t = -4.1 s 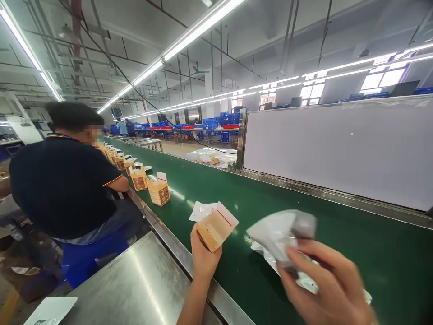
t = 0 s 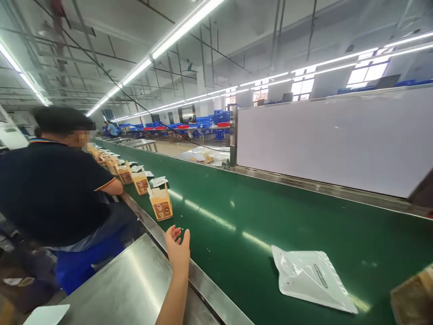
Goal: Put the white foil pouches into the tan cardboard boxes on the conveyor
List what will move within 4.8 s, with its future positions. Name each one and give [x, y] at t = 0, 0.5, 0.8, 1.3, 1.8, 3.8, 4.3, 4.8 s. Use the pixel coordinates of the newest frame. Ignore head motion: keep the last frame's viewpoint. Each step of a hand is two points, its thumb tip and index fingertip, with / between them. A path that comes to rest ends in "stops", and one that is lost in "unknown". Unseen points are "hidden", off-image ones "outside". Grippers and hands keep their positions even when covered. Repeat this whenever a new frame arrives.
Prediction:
tan cardboard box: [161, 204] [165, 208] [189, 204] [245, 257] [317, 254] hidden hidden outside
white foil pouch: hidden hidden [230, 214] [269, 229] [305, 243] hidden hidden hidden
tan cardboard box: [141, 182] [141, 182] [141, 182] [141, 182] [141, 182] [204, 226] [275, 251] [397, 296]
white foil pouch: [159, 181] [159, 181] [159, 181] [159, 181] [159, 181] [219, 219] hidden hidden
left hand: [184, 229]/[174, 226] [172, 214]/[160, 199] [191, 221]/[181, 201] [230, 254]/[231, 236] [246, 279]/[225, 249] [210, 233]/[196, 217] unknown

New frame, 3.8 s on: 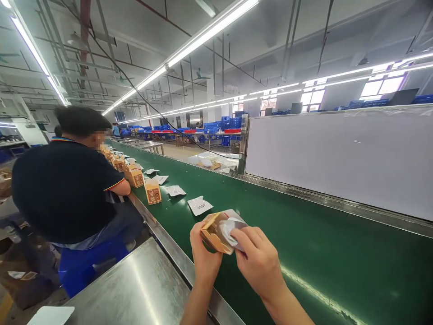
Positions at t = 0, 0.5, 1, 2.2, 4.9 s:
tan cardboard box: [216, 233] [293, 267] outside hidden hidden
tan cardboard box: [153, 191] [153, 191] [153, 191] [172, 205] hidden
white foil pouch: [200, 206] [200, 206] [200, 206] [219, 217] hidden
tan cardboard box: [137, 177] [137, 177] [137, 177] [137, 177] [169, 196]
white foil pouch: [176, 190] [176, 190] [176, 190] [176, 190] [218, 213]

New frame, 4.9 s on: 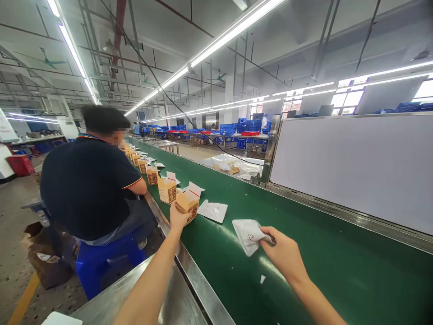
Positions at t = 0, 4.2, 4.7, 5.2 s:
left hand: [191, 211]/[179, 200] [267, 310]/[259, 290] [268, 309]/[262, 294] [246, 288]/[246, 285]

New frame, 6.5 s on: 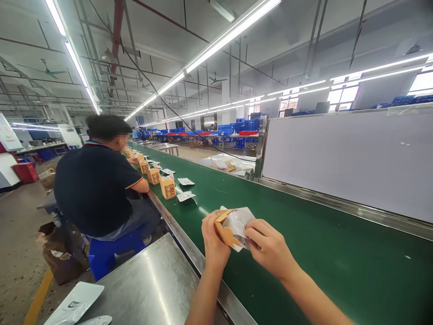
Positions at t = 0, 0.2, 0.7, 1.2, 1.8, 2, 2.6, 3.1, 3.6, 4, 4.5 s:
tan cardboard box: [226, 231] [257, 250] [356, 309] hidden hidden hidden hidden hidden hidden hidden hidden
tan cardboard box: [168, 187] [168, 187] [168, 187] [168, 187] [178, 194] [182, 196] [251, 229] [279, 267] [328, 305] [303, 291] [346, 324]
white foil pouch: [195, 209] [195, 209] [195, 209] [195, 209] [195, 209] [240, 217] [296, 225] [320, 269] [336, 291] [329, 289] [325, 296]
left hand: [226, 232]/[216, 216] [240, 250]/[241, 232] [281, 308]/[259, 258] [202, 226]/[196, 223] [184, 202]/[168, 192] [185, 202]/[177, 194] [240, 245]/[226, 222] [238, 262]/[242, 240] [266, 288]/[261, 258] [274, 292]/[254, 256] [279, 303]/[277, 268]
right hand: [253, 232]/[247, 242] [256, 264]/[239, 250] [329, 301]/[318, 287] unknown

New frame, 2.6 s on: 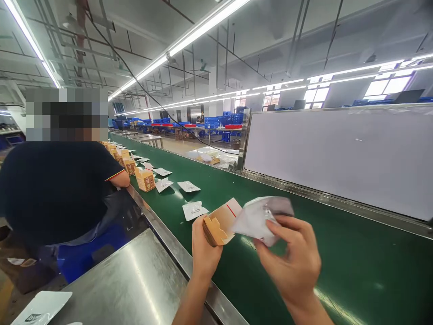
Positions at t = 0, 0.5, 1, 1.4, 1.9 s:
tan cardboard box: [221, 225] [233, 251] [261, 277] [252, 270] [276, 291]
white foil pouch: [262, 219] hidden [319, 295] hidden [289, 289]
left hand: [220, 236]/[206, 215] [217, 252]/[221, 232] [241, 273]/[238, 247] [248, 276]/[231, 245] [252, 285]/[251, 255]
right hand: [262, 231]/[267, 227] [258, 286]/[242, 254] [263, 294]/[251, 290] [288, 266]/[277, 256] [268, 324]/[261, 303]

